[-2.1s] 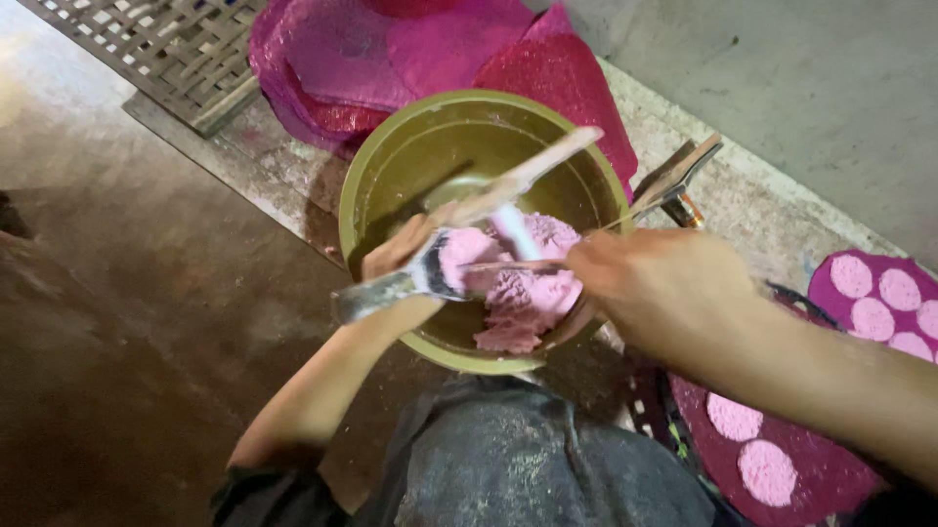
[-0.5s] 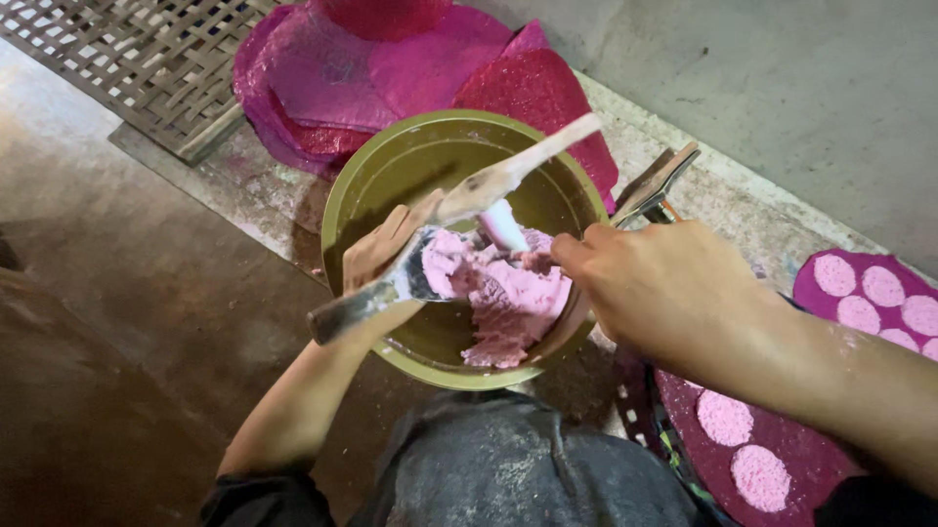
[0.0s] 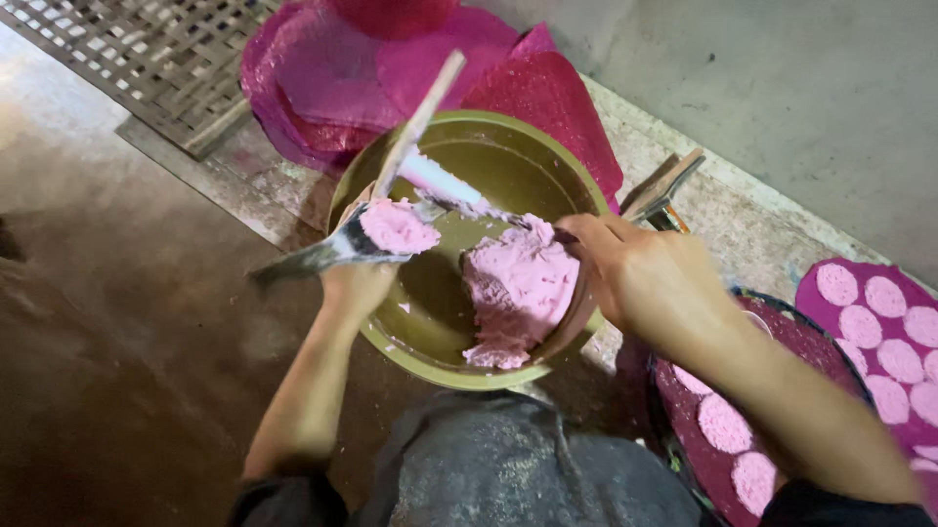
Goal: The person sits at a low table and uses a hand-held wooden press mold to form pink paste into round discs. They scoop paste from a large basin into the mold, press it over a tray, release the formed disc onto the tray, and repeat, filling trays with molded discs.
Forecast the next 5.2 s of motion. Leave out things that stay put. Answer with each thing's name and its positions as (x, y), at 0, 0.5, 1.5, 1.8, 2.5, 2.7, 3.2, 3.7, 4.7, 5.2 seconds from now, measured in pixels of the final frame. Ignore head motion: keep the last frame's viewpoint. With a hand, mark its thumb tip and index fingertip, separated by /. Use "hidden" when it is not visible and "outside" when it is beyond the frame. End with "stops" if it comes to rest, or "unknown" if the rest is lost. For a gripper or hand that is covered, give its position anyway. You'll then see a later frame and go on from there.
wooden press mold with brass barrel: (375, 231) (408, 225) (492, 298) (531, 322) (917, 420) outside outside outside (836, 431) (771, 392)
flat paste spatula: (506, 218) (491, 228) hidden hidden (539, 315) stops
thin white ring: (750, 328) (750, 328) (750, 328) (750, 328) (750, 328) (750, 328) (750, 328) (732, 390) (721, 402) (721, 402)
round basket tray with maroon mesh: (762, 403) (762, 403) (762, 403) (762, 403) (762, 403) (779, 422) (783, 429) (785, 414) stops
left hand: (425, 233)/(424, 206) (439, 227)/(426, 192) (507, 323)/(512, 287) (527, 343)/(535, 309) (727, 358)/(686, 279) (743, 314)/(723, 273) (681, 382)/(672, 341) (689, 422)/(710, 410) (766, 322)/(792, 310) (699, 273)/(720, 284)
right hand: (566, 288)/(558, 239) (528, 270)/(507, 244) (629, 248)/(650, 155) (586, 349)/(587, 325) outside/(886, 435) outside outside outside (907, 499)/(814, 493) (823, 449)/(781, 506)

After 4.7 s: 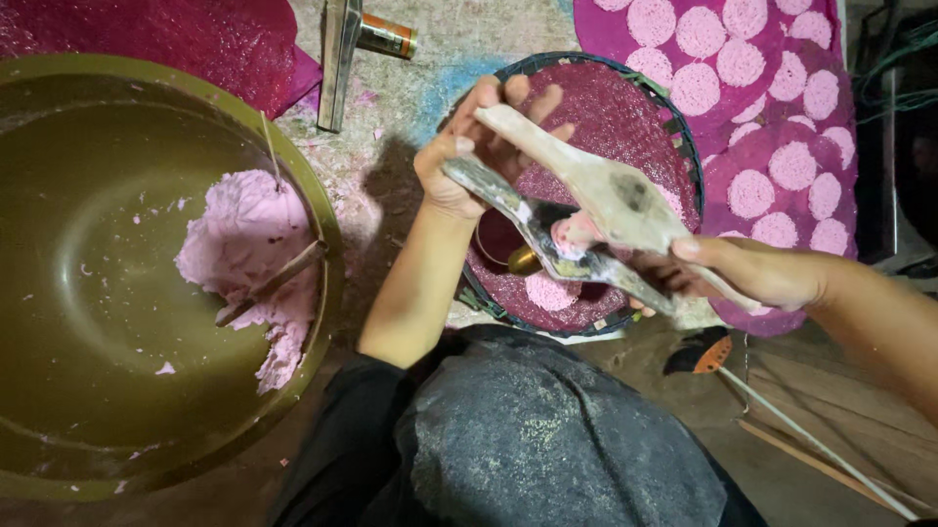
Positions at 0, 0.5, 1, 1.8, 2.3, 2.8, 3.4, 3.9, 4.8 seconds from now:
wooden press mold with brass barrel: (594, 220) (531, 208) (537, 182) (548, 185) (617, 200) (707, 197) (578, 144) (547, 135) (537, 106)
thin white ring: (501, 237) (501, 237) (501, 237) (501, 237) (501, 237) (524, 185) (515, 167) stops
left hand: (463, 153)/(483, 116) (386, 117)/(415, 117) (420, 83)/(437, 93) (425, 87)/(446, 94) (501, 229)/(495, 152) (519, 232)/(506, 130) (431, 32)/(484, 59) (414, 53)/(445, 85) (408, 6)/(443, 41)
right hand: (675, 245)/(620, 262) (597, 237)/(597, 296) (595, 226)/(589, 244) (597, 222)/(605, 261) (687, 274)/(628, 233) (757, 279)/(693, 217) (633, 172)/(626, 225) (592, 151)/(608, 184) (584, 133)/(586, 135)

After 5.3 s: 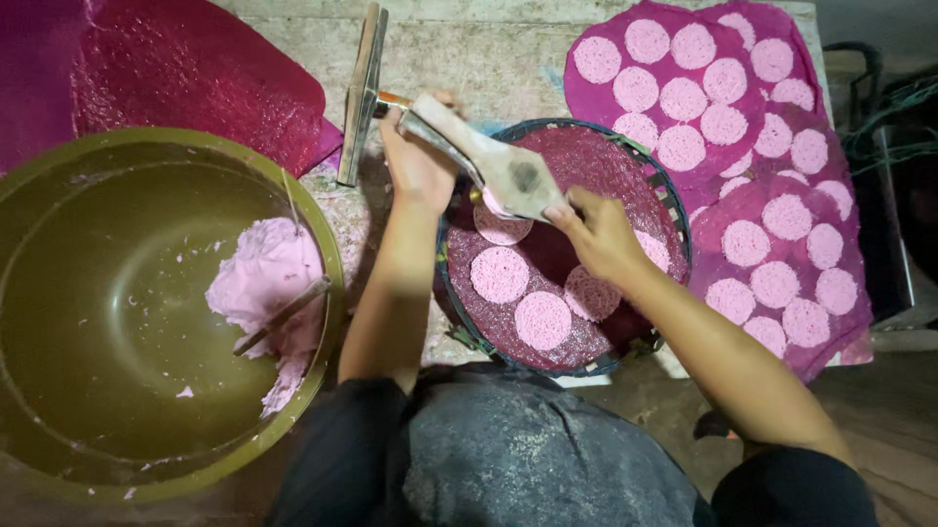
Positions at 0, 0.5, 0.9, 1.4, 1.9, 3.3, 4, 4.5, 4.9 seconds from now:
wooden press mold with brass barrel: (510, 176) (695, 216) (770, 279) (498, 414) (356, 496) (40, 464) (8, 457) outside outside
flat paste spatula: (283, 318) (283, 318) (283, 318) (283, 318) (283, 318) hidden (112, 371) (116, 345) (154, 355)
thin white ring: (503, 215) (510, 216) (571, 236) (543, 251) stops
lump of pink paste: (268, 290) (268, 290) (268, 290) (268, 290) (268, 290) (258, 299) (113, 406) (118, 382) (118, 382)
left hand: (397, 102)/(441, 104) (523, 241)/(488, 166) (567, 268)/(565, 231) (524, 415)/(547, 360) (319, 466)/(345, 441) (75, 425)/outside (58, 426)/outside (52, 387)/(41, 371) (28, 334)/outside
right hand: (551, 209)/(563, 217) (717, 293)/(662, 272) (777, 344)/(711, 329) (588, 446)/(586, 379) outside/(443, 500) (299, 316)/(296, 307) (142, 365)/(115, 349) (180, 346)/(149, 327) (227, 366)/(171, 350)

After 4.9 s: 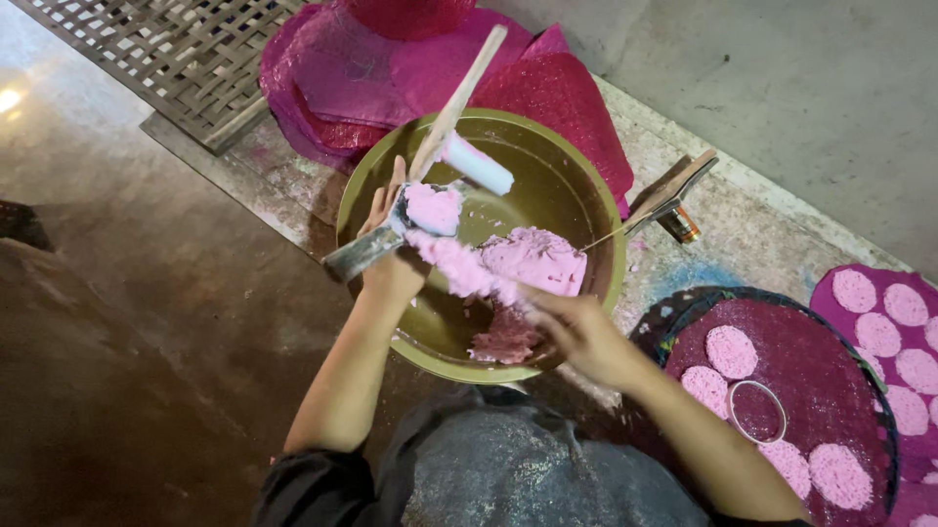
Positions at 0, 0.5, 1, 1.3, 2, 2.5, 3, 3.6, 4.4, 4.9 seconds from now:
wooden press mold with brass barrel: (418, 212) (432, 231) (435, 255) (470, 264) (417, 240) (413, 216) (375, 173) (521, 309) (812, 443) outside
flat paste spatula: (491, 281) (528, 262) (521, 270) (526, 267) (537, 260) (499, 268) (514, 278) (517, 289) (520, 303) (520, 303)
left hand: (451, 218)/(436, 180) (446, 228)/(410, 176) (455, 264)/(457, 247) (481, 284)/(500, 238) (444, 247)/(448, 240) (444, 217)/(433, 189) (409, 196)/(399, 172) (517, 327)/(526, 301) (746, 381)/(749, 325) (752, 401)/(751, 397)
right hand: (537, 324)/(513, 287) (574, 277)/(557, 259) (597, 296)/(586, 278) (525, 293)/(523, 279) (600, 289)/(583, 258) (536, 293)/(518, 259) (543, 310)/(530, 271) (631, 325)/(607, 276) outside/(827, 483) outside

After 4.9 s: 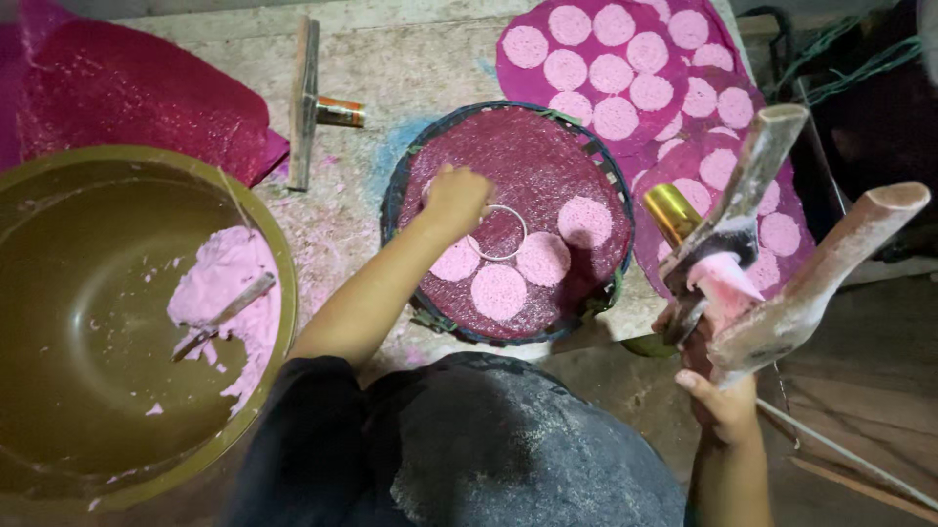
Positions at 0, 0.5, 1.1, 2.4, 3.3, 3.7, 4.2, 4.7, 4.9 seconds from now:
wooden press mold with brass barrel: (725, 278) (736, 273) (526, 241) (491, 163) (509, 162) (663, 188) (696, 240) (714, 254) (718, 267)
thin white ring: (497, 231) (509, 212) (497, 212) (497, 212) (497, 212) (502, 213) (503, 217) (535, 171) (543, 177)
left hand: (485, 210)/(482, 208) (492, 190)/(491, 189) (430, 122)/(504, 89) (406, 84)/(415, 88) (420, 72)/(450, 64) (509, 227)/(529, 203) (498, 260)/(505, 183) (527, 212)/(531, 129) (539, 212)/(548, 133)
right hand: (682, 383)/(694, 300) (690, 364)/(695, 306) (612, 270)/(550, 314) (534, 193)/(541, 223) (554, 197)/(542, 211) (684, 257)/(648, 209) (707, 299)/(668, 270) (721, 314)/(671, 286) (725, 328)/(669, 296)

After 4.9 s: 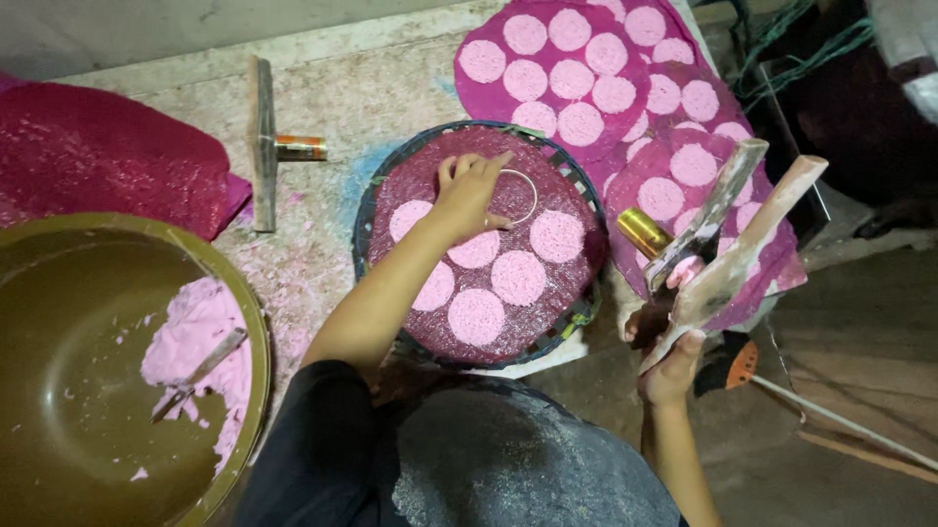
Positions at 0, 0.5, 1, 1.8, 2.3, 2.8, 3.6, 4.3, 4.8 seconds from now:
wooden press mold with brass barrel: (692, 275) (572, 223) (513, 171) (518, 178) (668, 166) (694, 222) outside outside outside
flat paste spatula: (199, 375) (199, 375) (199, 375) (199, 375) (199, 375) (199, 375) (199, 375) (162, 380) (230, 351)
left hand: (510, 231)/(510, 152) (471, 110)/(549, 106) (395, 82)/(431, 111) (416, 93)/(439, 124) (522, 230)/(534, 209) (516, 236)/(536, 204) (280, 501)/(287, 460) outside outside
right hand: (703, 340)/(647, 307) (633, 257)/(605, 292) (554, 186)/(571, 230) (556, 188)/(572, 218) (719, 211)/(670, 249) (721, 287)/(657, 290) outside/(366, 493) (170, 374)/(134, 362) (207, 359)/(209, 369)

